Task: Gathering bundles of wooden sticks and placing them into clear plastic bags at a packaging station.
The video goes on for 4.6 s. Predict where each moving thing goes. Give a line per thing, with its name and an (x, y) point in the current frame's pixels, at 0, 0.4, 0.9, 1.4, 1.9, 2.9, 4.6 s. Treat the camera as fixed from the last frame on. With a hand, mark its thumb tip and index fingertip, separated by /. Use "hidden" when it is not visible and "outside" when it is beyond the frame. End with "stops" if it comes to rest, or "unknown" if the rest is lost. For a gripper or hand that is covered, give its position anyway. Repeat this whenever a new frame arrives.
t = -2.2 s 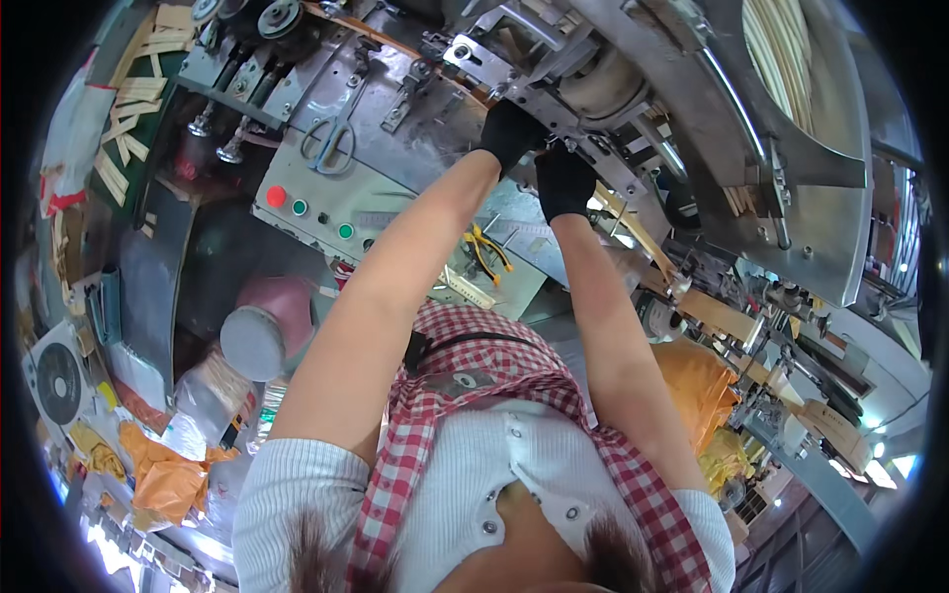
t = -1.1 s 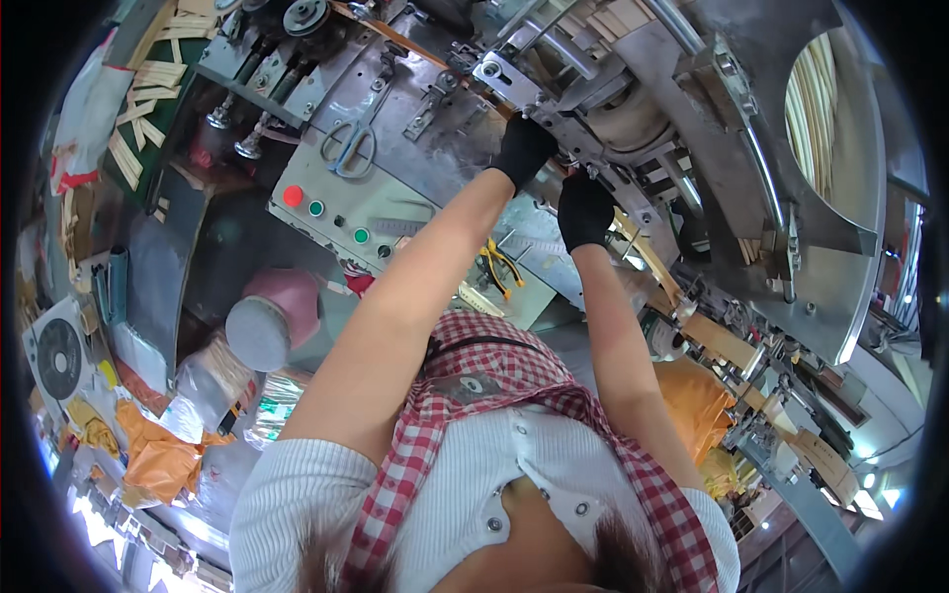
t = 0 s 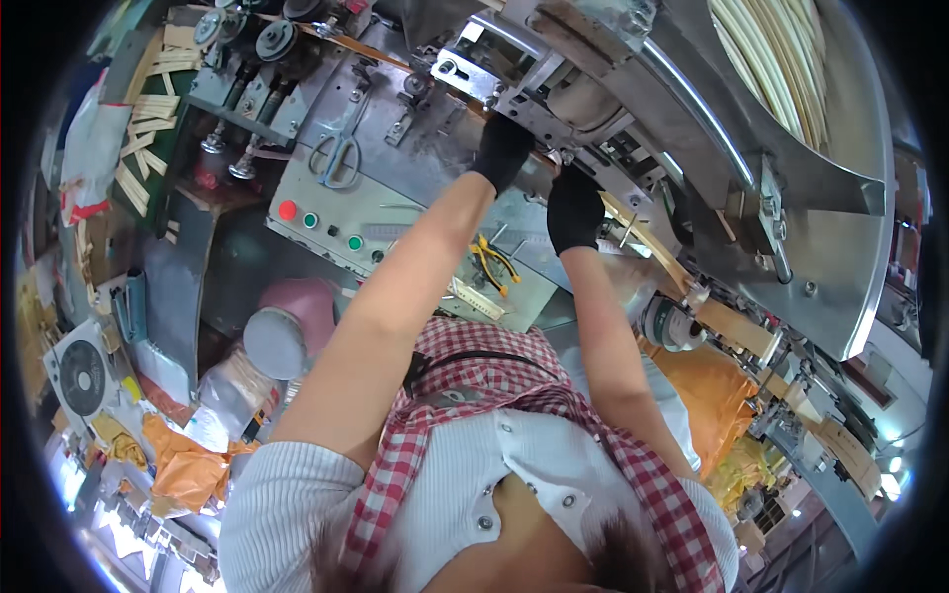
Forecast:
pair of bare wooden sticks: hidden (552, 171) (570, 179) (546, 173) (565, 165) (501, 178) hidden
left hand: (524, 134)/(527, 129) (503, 126)/(510, 130) (535, 143)/(548, 151) (456, 105)/(446, 89) (462, 106)/(464, 108) (362, 266)/(354, 268) (70, 238)/(80, 228)
right hand: (556, 176)/(560, 170) (542, 228)/(551, 218) (574, 200)/(594, 192) (549, 207)/(565, 203) (565, 192)/(571, 193) (540, 197)/(545, 173) (463, 315)/(475, 307)

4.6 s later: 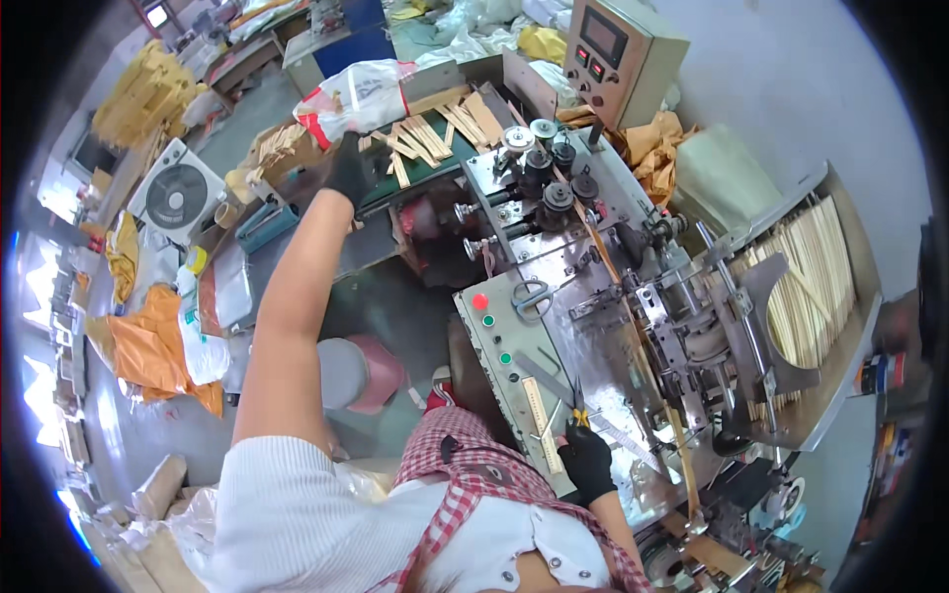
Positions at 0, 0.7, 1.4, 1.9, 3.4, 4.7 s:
left hand: (368, 131)/(379, 138) (480, 360)/(482, 366) (494, 404)/(493, 406) (494, 388)/(494, 390) (295, 414)/(299, 416) (356, 510)/(363, 511)
right hand: (561, 437)/(567, 440) (722, 451)/(724, 460) (736, 438)/(733, 444) (732, 433)/(734, 439) (394, 391)/(392, 391) (246, 358)/(252, 354)

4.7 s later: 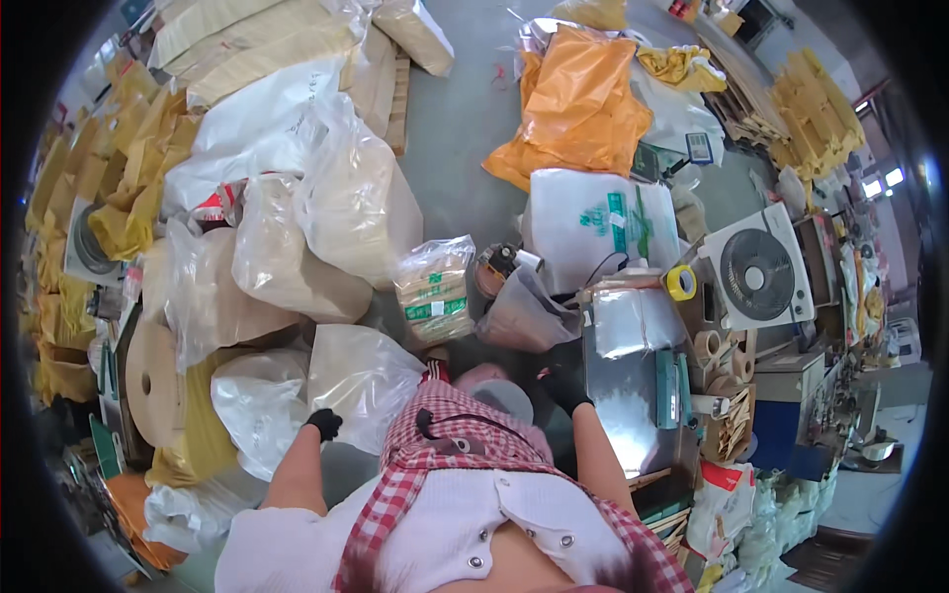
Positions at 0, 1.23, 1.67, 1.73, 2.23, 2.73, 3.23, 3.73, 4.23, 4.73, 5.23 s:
orange woven sack: (578, 107) (578, 107) (579, 97) (576, 75) (558, 22) (511, 63) (512, 97) (503, 80) (495, 79) (523, 106) (513, 108)
left hand: (336, 419)/(334, 424) (445, 164)/(441, 164) (465, 116)/(456, 115) (485, 109)/(467, 98) (516, 19)/(520, 23) (473, 15)/(484, 28) (495, 57)/(497, 69) (509, 27)/(513, 38) (489, 36)/(499, 45) (538, 45)/(538, 53) (525, 69)/(526, 72)
right hand: (541, 378)/(542, 379) (512, 174)/(515, 172) (551, 107)/(549, 106) (548, 87)/(543, 88) (552, 26)/(584, 20) (587, 162)/(593, 170) (518, 147)/(517, 152) (508, 155)/(537, 168) (529, 99)/(522, 103) (484, 94)/(492, 96) (461, 115)/(466, 127)

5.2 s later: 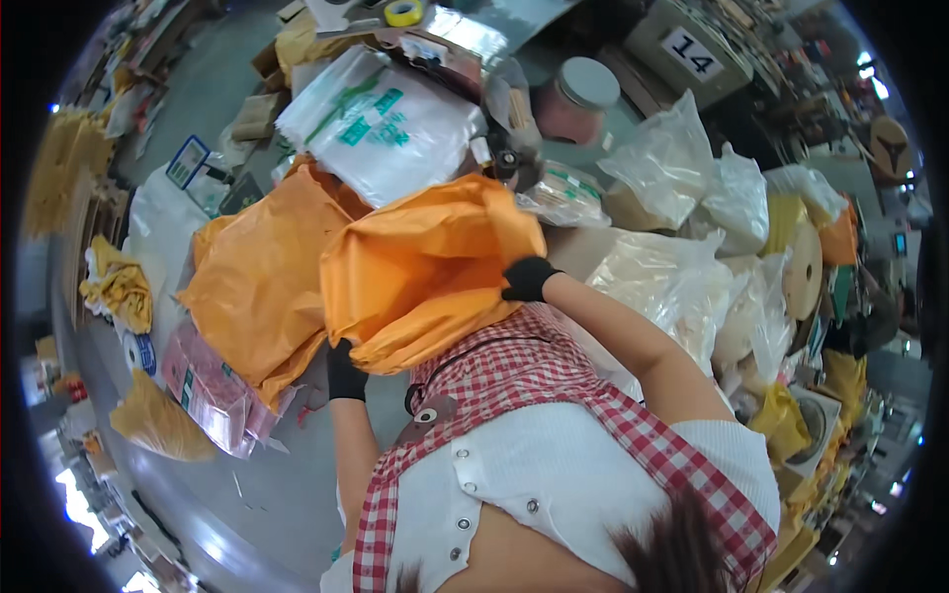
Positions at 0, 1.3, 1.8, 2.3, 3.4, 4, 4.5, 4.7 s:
orange woven sack: (427, 274) (418, 348) (426, 328) (442, 265) (380, 268) (361, 246) (343, 369) (397, 321)
clear bag of wooden sticks with green print: (564, 196) (567, 198) (569, 178) (516, 179) (344, 348) (318, 340) (350, 324) (398, 300)
left hand: (353, 335)/(354, 331) (359, 396)/(357, 390) (367, 380)/(355, 370) (400, 300)/(397, 290) (399, 412)/(404, 393) (403, 380)/(399, 363) (283, 477)/(290, 438) (364, 375)/(339, 365)
right hand: (506, 298)/(507, 281) (568, 224)/(567, 221) (592, 188)/(596, 189) (577, 245)/(575, 215) (281, 355)/(280, 357) (273, 361)/(269, 363) (360, 345)/(385, 341) (412, 305)/(429, 308)

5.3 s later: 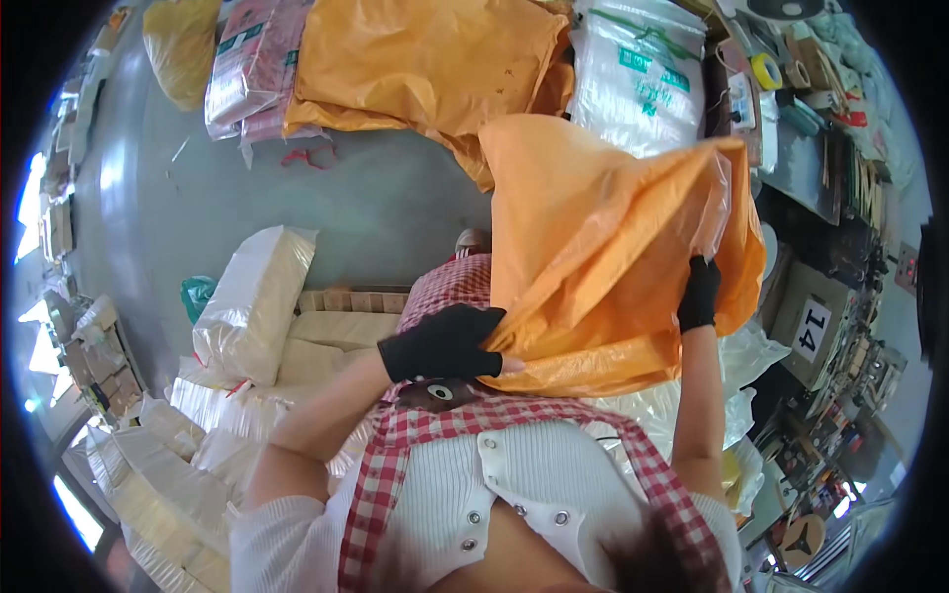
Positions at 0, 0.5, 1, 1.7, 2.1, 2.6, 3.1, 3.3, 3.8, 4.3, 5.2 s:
orange woven sack: (608, 259) (592, 273) (567, 257) (499, 210) (483, 237) (499, 223) (458, 223) (449, 202) (641, 145) stops
clear bag of wooden sticks with green print: (706, 211) (667, 245) (638, 242) hidden hidden hidden hidden hidden hidden hidden hidden
left hand: (505, 366)/(500, 315) (555, 245)/(555, 248) (454, 204)/(469, 205) (434, 210)/(437, 201) (406, 239)/(408, 222) (397, 233)/(403, 213) (332, 230)/(334, 220) (310, 195)/(308, 192) (509, 66)/(494, 37) (654, 95)/(648, 82) (669, 175)/(668, 167)
right hand: (692, 243)/(686, 256) (668, 272)/(661, 273) (640, 259)/(638, 264) (582, 263)/(610, 253) (570, 262)/(591, 270) (619, 233)/(606, 230) (583, 246)/(586, 236) (582, 250)/(590, 241) (779, 395)/(773, 397) (805, 386)/(798, 386) (838, 329)/(835, 329)

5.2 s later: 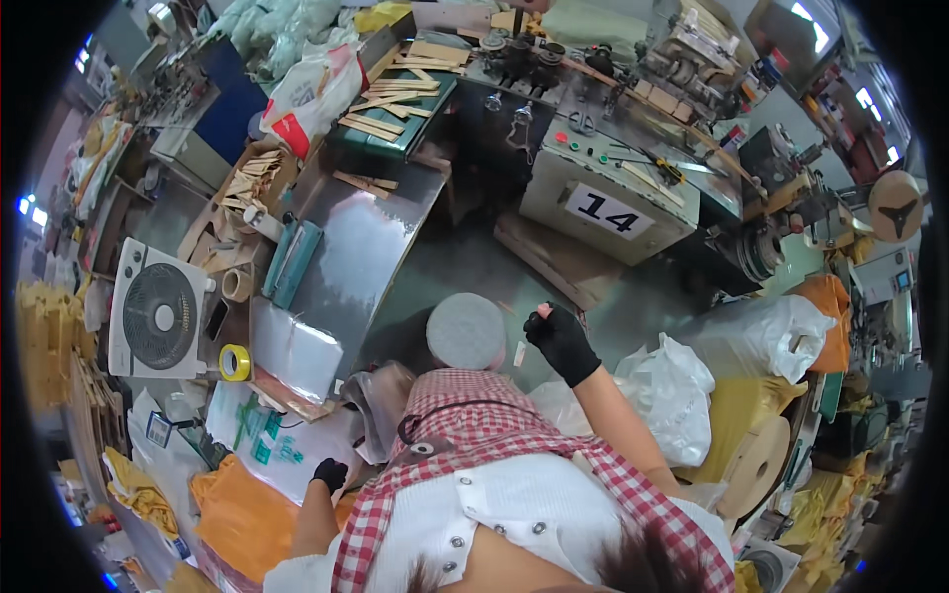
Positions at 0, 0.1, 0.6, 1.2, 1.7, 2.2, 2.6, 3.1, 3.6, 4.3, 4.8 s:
wooden sticks in printed paper sleeve: hidden hidden hidden hidden hidden hidden hidden hidden hidden (436, 66) (410, 90)
left hand: (347, 480)/(341, 475) (349, 465)/(345, 462) (416, 273)/(410, 265) (546, 170)/(551, 151) (548, 170)/(562, 157) (562, 169)/(570, 165) (567, 166)/(567, 167) (561, 162)/(564, 163) (416, 194)/(397, 170) (370, 234)/(344, 229) (406, 131)/(389, 139)
right hand: (545, 305)/(541, 316) (538, 289)/(535, 299) (561, 175)/(567, 180) (599, 88)/(598, 77) (606, 88)/(605, 82) (612, 86)/(612, 84) (612, 86)/(612, 85) (586, 72)/(588, 65) (485, 100)/(484, 96) (445, 80)/(449, 66) (426, 103)/(428, 100)

